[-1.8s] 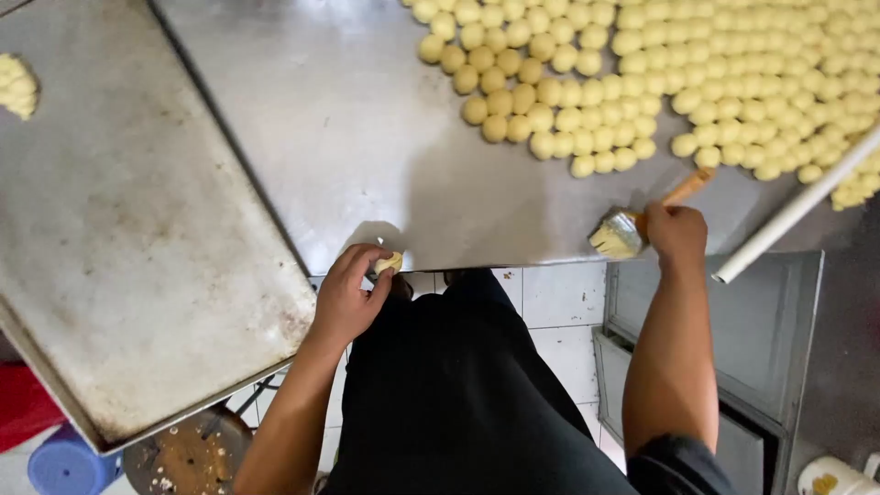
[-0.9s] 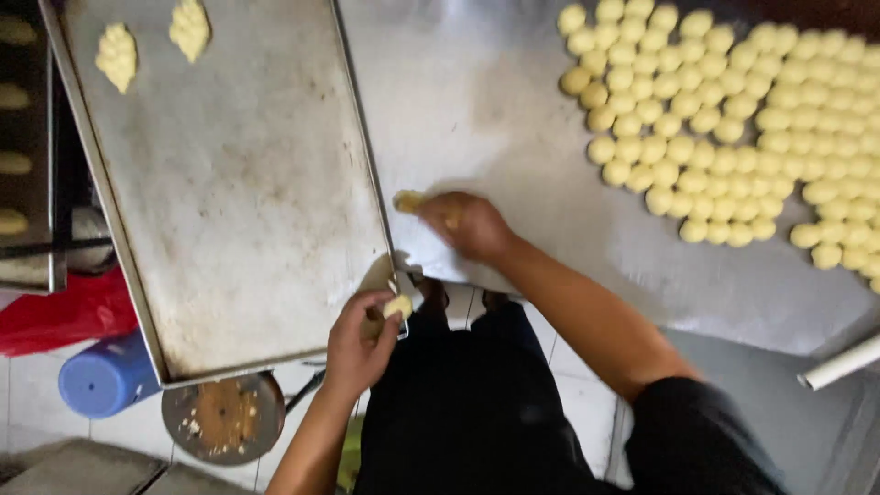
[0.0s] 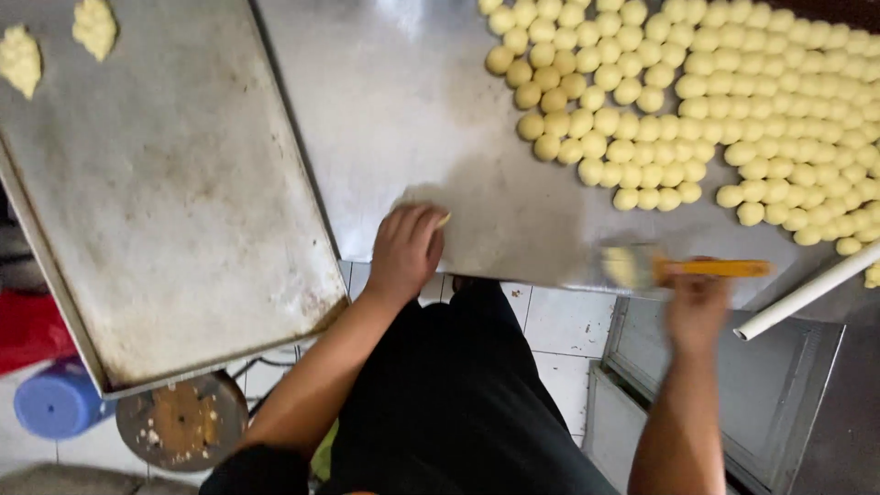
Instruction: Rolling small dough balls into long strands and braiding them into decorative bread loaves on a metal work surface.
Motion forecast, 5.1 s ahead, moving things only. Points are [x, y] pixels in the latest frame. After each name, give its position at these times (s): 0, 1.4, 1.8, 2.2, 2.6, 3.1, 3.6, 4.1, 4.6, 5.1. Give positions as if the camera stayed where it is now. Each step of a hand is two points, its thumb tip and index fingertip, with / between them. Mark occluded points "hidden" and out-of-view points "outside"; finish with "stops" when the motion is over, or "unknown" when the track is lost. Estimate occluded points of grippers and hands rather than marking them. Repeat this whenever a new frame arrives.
pastry brush with orange handle: [667, 267] [703, 269] stops
yellow dough piece: [440, 220] [438, 206] [448, 233] [446, 219] [441, 207] [442, 202] [437, 198] [395, 187] [396, 179] [396, 179]
yellow dough piece: hidden hidden hidden hidden hidden hidden hidden hidden [543, 155] [470, 174]
left hand: [437, 230]/[444, 212] [384, 272]/[384, 253] [416, 243]/[417, 230] [455, 270]/[439, 211] [451, 251]/[409, 204] [424, 227]/[383, 186] [390, 228]/[387, 222] [398, 268]/[385, 253] [410, 285]/[394, 247] [406, 284]/[403, 259]
right hand: [680, 264]/[695, 260] [391, 242]/[408, 182] [478, 231]/[462, 221] [445, 257]/[440, 215] [451, 250]/[468, 192] [463, 217]/[490, 173] [473, 167]/[467, 166] [399, 119]/[426, 107] [544, 169]/[546, 152] [430, 197]/[432, 141]

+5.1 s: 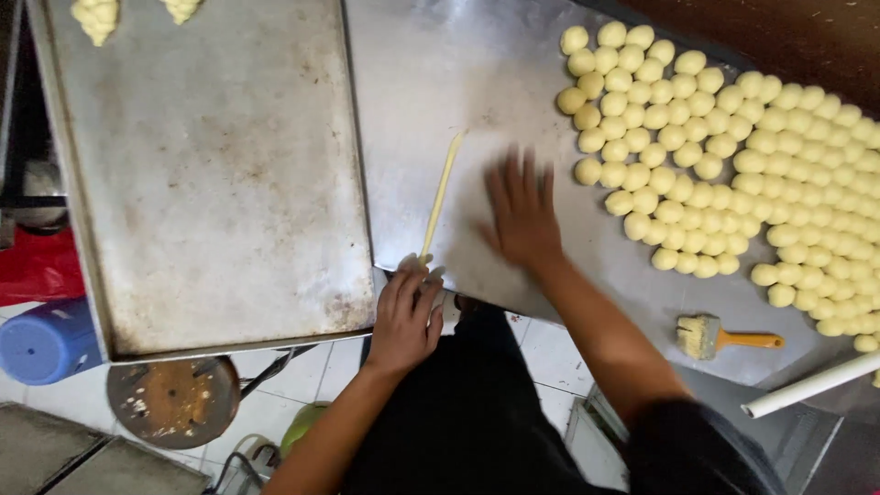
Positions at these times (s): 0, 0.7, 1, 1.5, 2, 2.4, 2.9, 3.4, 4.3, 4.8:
yellow dough piece: [520, 206] [491, 195] [525, 227] [511, 212] [522, 265] [534, 258] [533, 268] [518, 238] [465, 195] [465, 195]
yellow dough piece: hidden hidden hidden hidden hidden hidden hidden hidden [605, 149] [540, 267]
left hand: [439, 305]/[441, 281] [442, 301]/[447, 283] [445, 293]/[450, 273] [493, 219]/[504, 198] [532, 303]/[529, 246] [524, 290]/[521, 238] [516, 273]/[515, 224] [489, 273]/[485, 263] [470, 254]/[456, 244] [459, 298]/[477, 276]
right hand: [474, 220]/[489, 168] [463, 147]/[509, 92] [461, 209]/[490, 158] [541, 221]/[532, 202] [515, 287]/[539, 239] [536, 287]/[585, 251] [552, 290]/[606, 256] [573, 234]/[576, 228] [598, 155]/[608, 141] [542, 299]/[537, 284]

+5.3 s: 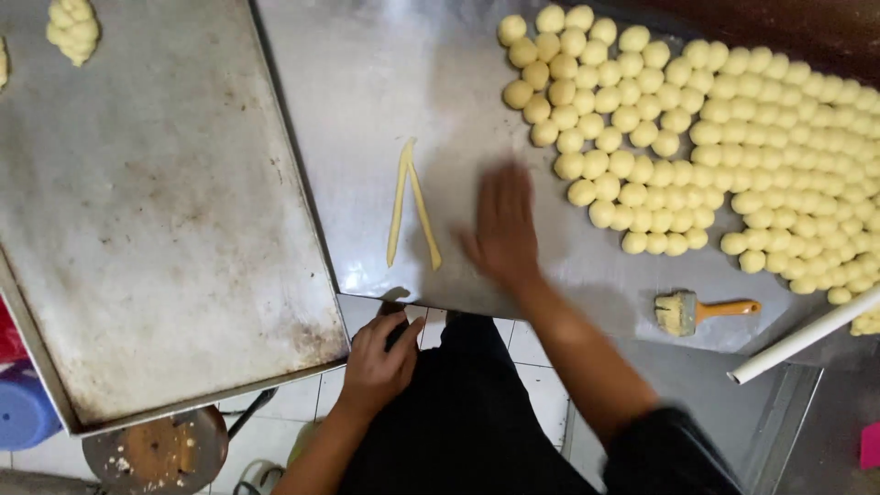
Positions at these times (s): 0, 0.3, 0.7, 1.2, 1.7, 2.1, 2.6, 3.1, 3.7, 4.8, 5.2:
yellow dough piece: [399, 203] [399, 203] [399, 203] [399, 203] [399, 203] [399, 203] [399, 203] [399, 203] [399, 203] [384, 123] [401, 180]
yellow dough piece: [505, 227] [496, 222] [500, 279] [527, 295] [536, 279] [535, 268] [521, 270] [405, 228] [404, 220] [375, 173] [357, 175]
left hand: [409, 338]/[419, 320] [405, 329]/[422, 314] [459, 311]/[464, 283] [488, 299]/[494, 289] [532, 341]/[515, 277] [515, 312]/[504, 256] [482, 268]/[491, 253] [405, 293]/[407, 284] [417, 278]/[415, 266] [367, 116]/[365, 110] [410, 226]/[409, 216]
right hand: [456, 227]/[487, 177] [444, 233]/[467, 170] [461, 344]/[491, 285] [561, 309]/[557, 297] [519, 331]/[560, 286] [533, 334]/[581, 291] [550, 300]/[559, 289] [424, 182]/[421, 182] [444, 141]/[446, 139] [342, 210]/[328, 198] [409, 260]/[424, 243]

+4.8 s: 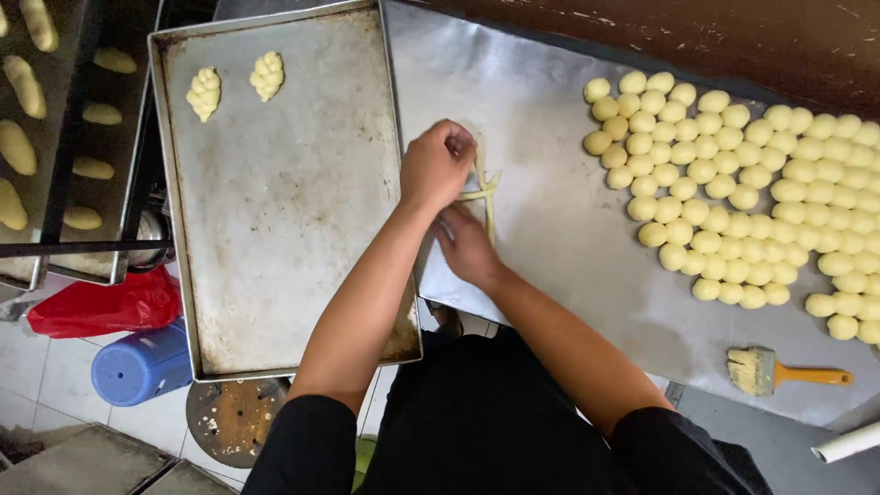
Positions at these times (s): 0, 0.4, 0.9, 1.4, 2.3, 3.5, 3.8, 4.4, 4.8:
yellow dough piece: [478, 158] [486, 206] [498, 208] [513, 197] [469, 192] [492, 197] [498, 195] [496, 201] [496, 208]
yellow dough piece: [491, 217] [491, 217] [506, 167] [533, 195] [533, 195] [533, 195] [533, 195] hidden hidden
left hand: [471, 150]/[469, 145] [492, 241]/[492, 233] [524, 244]/[522, 226] [559, 230]/[561, 207] [456, 186]/[454, 175] [437, 208]/[436, 200] [506, 215]/[502, 209] [474, 221]/[470, 217] [505, 253]/[509, 235]
right hand: [435, 224]/[426, 213] [484, 275]/[499, 261] [527, 160]/[529, 150] [536, 210]/[532, 200] [433, 235]/[426, 215] [489, 238]/[485, 216] [493, 260]/[479, 245] [516, 216]/[524, 216] [515, 250]/[516, 247]

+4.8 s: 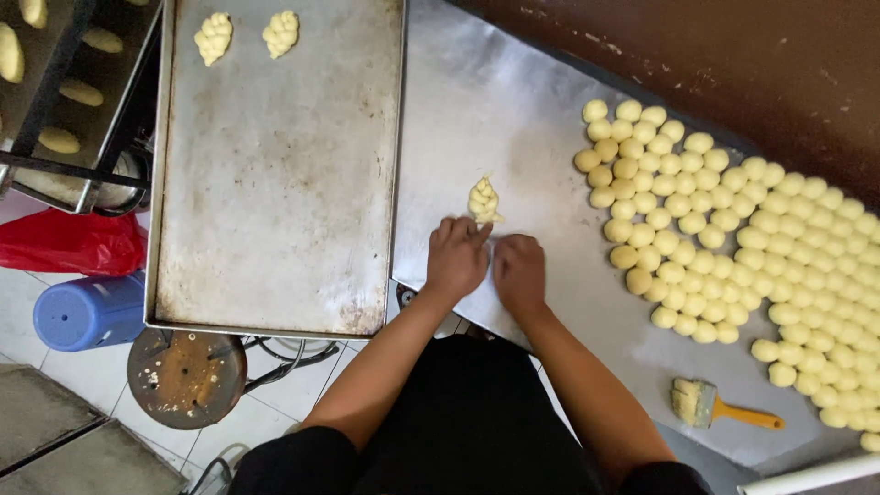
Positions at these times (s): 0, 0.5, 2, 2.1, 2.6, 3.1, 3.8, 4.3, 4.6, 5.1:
yellow dough piece: [483, 201] [483, 201] [482, 203] [481, 202] [477, 205] [337, 59] [344, 38] stops
yellow dough piece: hidden hidden hidden hidden hidden hidden hidden [506, 259] [497, 260] [482, 245]
left hand: [484, 245]/[490, 229] [479, 250]/[484, 237] [490, 236]/[479, 239] [489, 234]/[479, 239] [482, 216]/[461, 198] [338, 73]/[311, 40] [339, 183]/[335, 180] [442, 283]/[446, 271] [432, 319]/[438, 307] [391, 308]/[399, 297]
right hand: [494, 245]/[495, 242] [499, 244]/[488, 235] [518, 202]/[507, 182] [502, 186]/[492, 171] [475, 187]/[473, 177] [347, 44]/[347, 32] [519, 194]/[519, 182] [515, 280]/[514, 277] [463, 274]/[463, 224] [445, 271]/[472, 221]

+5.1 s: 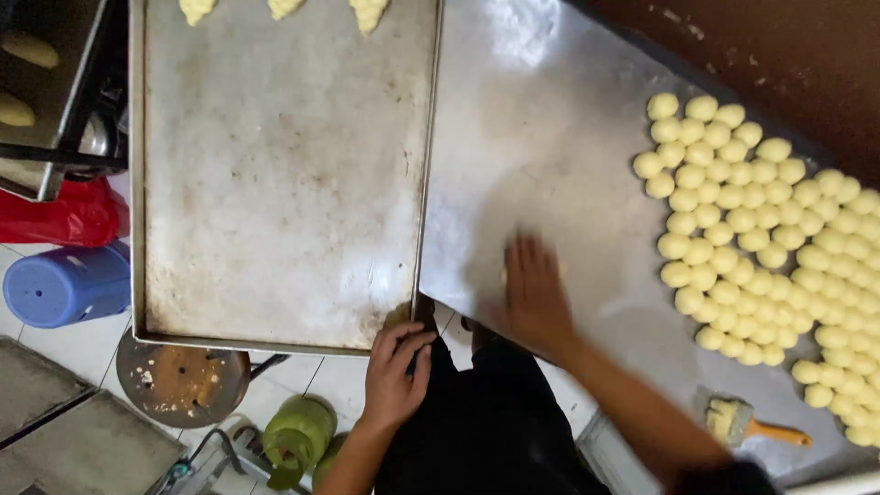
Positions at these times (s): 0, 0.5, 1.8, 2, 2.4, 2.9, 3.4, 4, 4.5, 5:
yellow dough piece: [529, 274] [513, 295] [529, 278] [532, 267] [535, 267] [489, 249] [492, 236] stops
yellow dough piece: hidden hidden hidden hidden hidden hidden [654, 189] [569, 227] [567, 215] [554, 305]
left hand: [425, 348]/[434, 334] [487, 324]/[491, 294] [522, 324]/[501, 267] [517, 313]/[499, 260] [489, 269]/[495, 257] [477, 323]/[474, 315] [478, 355]/[472, 316] [481, 348]/[489, 322] [473, 342]/[482, 322] [534, 311]/[552, 292]
right hand: [481, 295]/[516, 241] [496, 348]/[514, 303] [529, 334]/[570, 289] [541, 319]/[586, 278] [582, 291]/[585, 284] [517, 203]/[523, 202] [643, 207]/[653, 187] [544, 168]/[597, 122] [557, 165]/[619, 130] [570, 317]/[568, 294]

